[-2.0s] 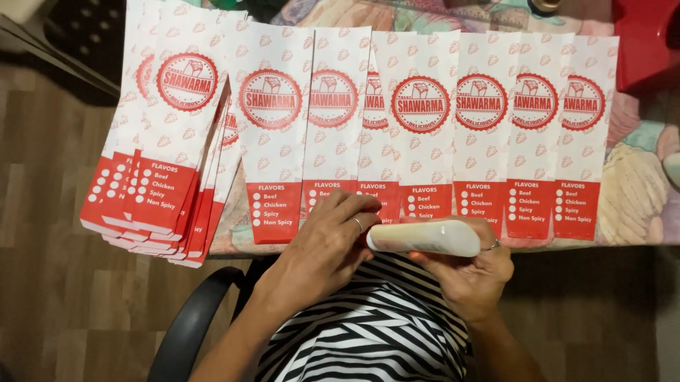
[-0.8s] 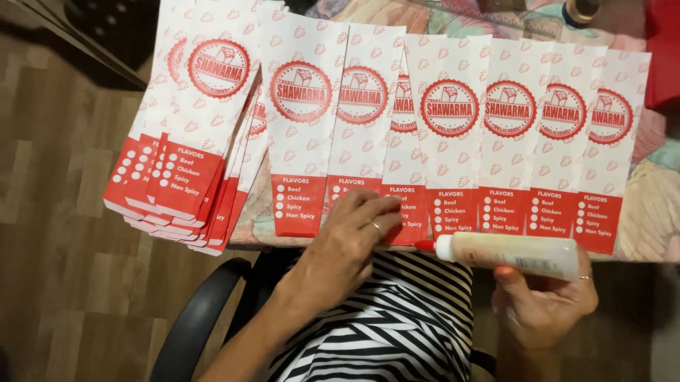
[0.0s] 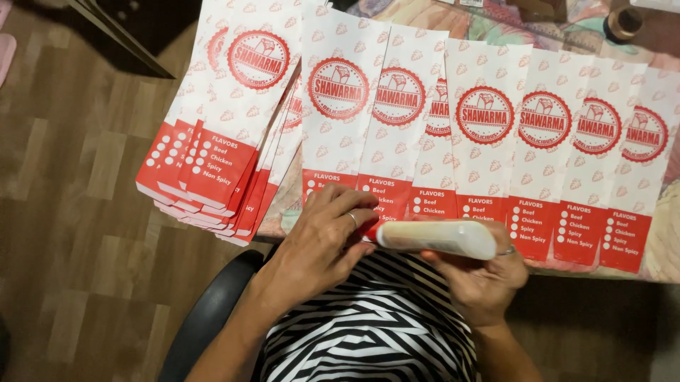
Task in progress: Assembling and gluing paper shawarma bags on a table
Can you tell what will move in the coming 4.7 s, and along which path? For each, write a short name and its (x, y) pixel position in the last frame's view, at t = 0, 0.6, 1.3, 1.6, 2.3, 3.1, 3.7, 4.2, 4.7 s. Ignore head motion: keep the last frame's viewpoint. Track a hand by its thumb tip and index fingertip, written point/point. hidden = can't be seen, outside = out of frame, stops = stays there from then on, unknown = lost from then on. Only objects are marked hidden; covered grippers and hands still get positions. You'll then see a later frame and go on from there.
white glue bottle with red nozzle: (433, 237) (427, 238) (431, 231) (388, 226) (401, 231) (575, 256) outside outside outside
red and white shawarma paper bag: (641, 170) (641, 170) (641, 170) (641, 170) (641, 170) (641, 170) (641, 170) outside outside
left hand: (374, 246)/(378, 214) (353, 221)/(375, 209) (320, 218)/(318, 207) (312, 241)/(318, 206) (318, 220)/(315, 207) (307, 231)/(324, 202) (645, 270)/(662, 263) (652, 278)/(662, 266) (646, 266)/(635, 266)
right hand: (425, 249)/(462, 231) (419, 250)/(454, 233) (424, 245)/(462, 228) (376, 250)/(410, 215) (390, 245)/(421, 222) (595, 278)/(599, 250) outside (658, 283)/(677, 270) (672, 269)/(670, 269)

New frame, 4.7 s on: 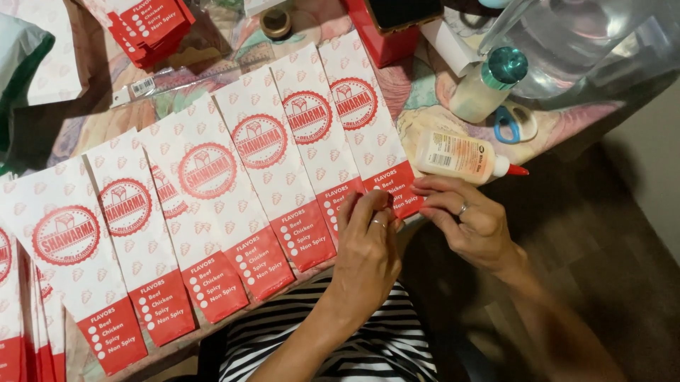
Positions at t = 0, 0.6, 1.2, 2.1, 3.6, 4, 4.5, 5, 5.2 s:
left hand: (397, 217)/(394, 221) (393, 221)/(385, 215) (393, 220)/(387, 208) (375, 245)/(376, 233) (352, 240)/(349, 244) (346, 242)/(345, 240) (352, 241)/(344, 231) (368, 235)/(349, 228) (348, 241)/(344, 234)
right hand: (421, 205)/(421, 205) (412, 192)/(424, 193) (422, 188)/(419, 189) (434, 200)/(421, 198) (365, 227)/(377, 227) (370, 218)/(370, 213) (371, 216)/(368, 213) (362, 219)/(364, 212) (364, 218)/(364, 214)

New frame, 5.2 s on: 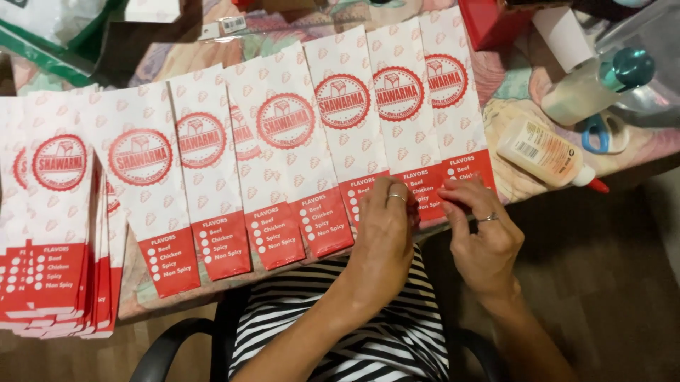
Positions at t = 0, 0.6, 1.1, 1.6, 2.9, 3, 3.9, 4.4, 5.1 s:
left hand: (412, 218)/(413, 210) (363, 238)/(363, 224) (363, 239)/(358, 235) (366, 228)/(357, 218) (376, 217)/(359, 211) (371, 219)/(357, 211) (353, 231)/(358, 217) (347, 246)/(358, 217) (312, 258)/(306, 240)
right hand: (442, 197)/(444, 193) (387, 241)/(385, 219) (403, 235)/(394, 226) (394, 220)/(397, 217) (389, 216)/(388, 207) (392, 213)/(388, 209) (401, 213)/(388, 204) (411, 217)/(387, 208) (338, 258)/(323, 237)

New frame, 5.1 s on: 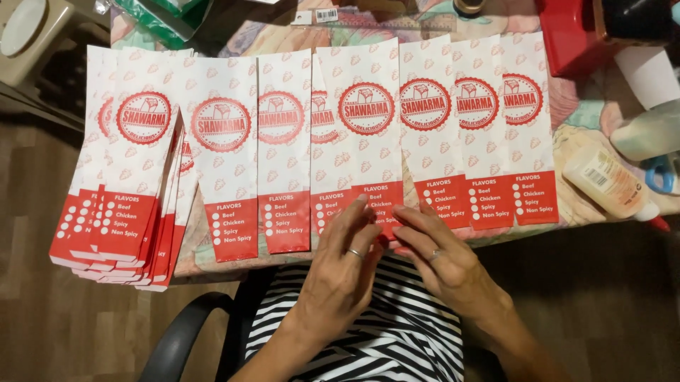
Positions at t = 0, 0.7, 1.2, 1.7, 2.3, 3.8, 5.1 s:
left hand: (380, 245)/(380, 226) (384, 242)/(381, 236) (380, 231)/(377, 224) (388, 232)/(378, 223) (399, 233)/(379, 217) (320, 243)/(317, 242) (306, 252)/(315, 227)
right hand: (399, 250)/(393, 227) (415, 238)/(412, 233) (395, 227)/(410, 212) (414, 225)/(411, 217) (414, 226)/(411, 213) (354, 238)/(358, 243) (356, 233)/(349, 223)

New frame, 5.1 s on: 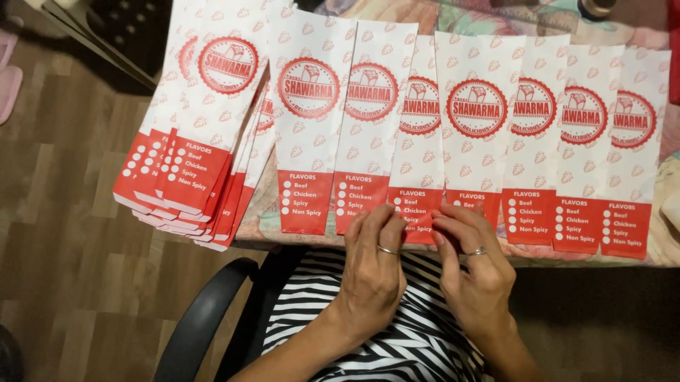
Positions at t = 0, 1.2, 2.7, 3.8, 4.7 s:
left hand: (382, 241)/(400, 217) (339, 238)/(338, 232) (327, 224)/(331, 211) (273, 243)/(272, 218) (278, 225)/(267, 209)
right hand: (441, 231)/(437, 220) (373, 241)/(373, 234) (378, 229)/(370, 218) (310, 248)/(307, 231) (299, 226)/(303, 211)

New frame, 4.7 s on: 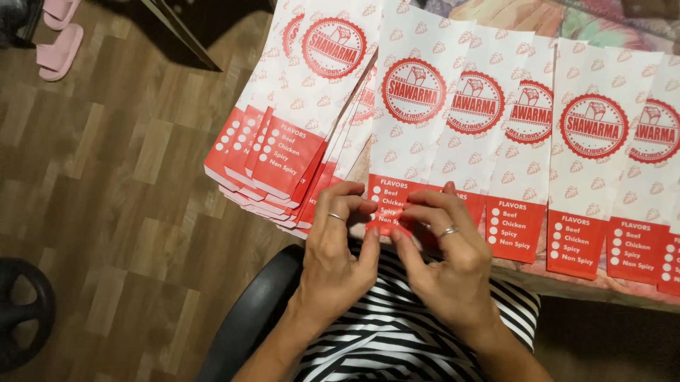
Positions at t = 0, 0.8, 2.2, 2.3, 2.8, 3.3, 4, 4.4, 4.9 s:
red and white shawarma paper bag: (671, 244) (671, 244) (671, 244) (671, 244) (671, 244) (671, 244) (671, 244) (671, 244) outside
red and white shawarma paper bag: (469, 140) (469, 140) (469, 140) (469, 140) (469, 140) (469, 140) (469, 140) (469, 140) (487, 147)
red and white shawarma paper bag: (406, 125) (405, 124) (407, 128) (405, 130) (405, 130) (405, 130) (405, 130) (405, 130) (424, 132)
left hand: (374, 223)/(366, 205) (366, 223)/(353, 200) (358, 221)/(348, 205) (358, 221)/(345, 204) (359, 223)/(349, 206) (363, 225)/(352, 207) (426, 260)/(412, 263) (439, 240)/(442, 232) (507, 199)/(448, 129)
right hand: (395, 227)/(403, 212) (380, 223)/(403, 215) (401, 286)/(386, 267) (419, 287)/(400, 273) (423, 284)/(402, 273) (436, 287)/(412, 272) (556, 314)/(600, 307) (671, 306)/outside outside

